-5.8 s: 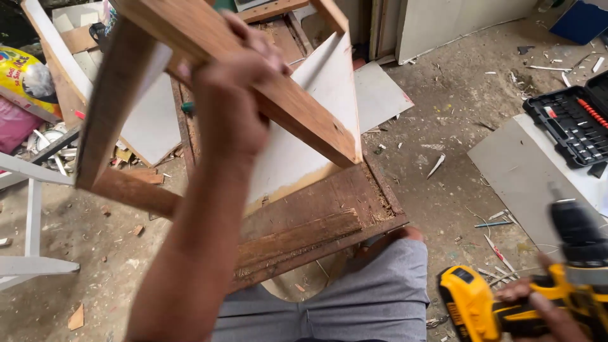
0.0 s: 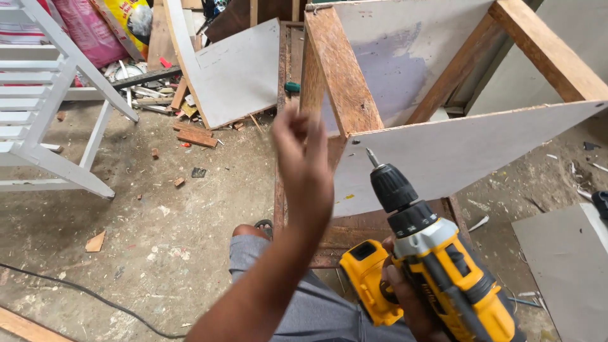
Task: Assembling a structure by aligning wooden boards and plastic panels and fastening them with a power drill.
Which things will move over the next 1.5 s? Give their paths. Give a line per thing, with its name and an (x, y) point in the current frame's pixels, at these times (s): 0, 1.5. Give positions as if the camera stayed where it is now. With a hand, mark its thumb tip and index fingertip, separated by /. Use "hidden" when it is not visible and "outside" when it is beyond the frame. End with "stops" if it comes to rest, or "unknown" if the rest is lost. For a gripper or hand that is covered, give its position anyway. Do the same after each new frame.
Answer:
yellow and black power drill: (447, 271) (453, 309)
left hand: (323, 124)/(315, 122) (377, 236)/(391, 214)
right hand: (394, 271)/(394, 244) (390, 316)/(400, 278)

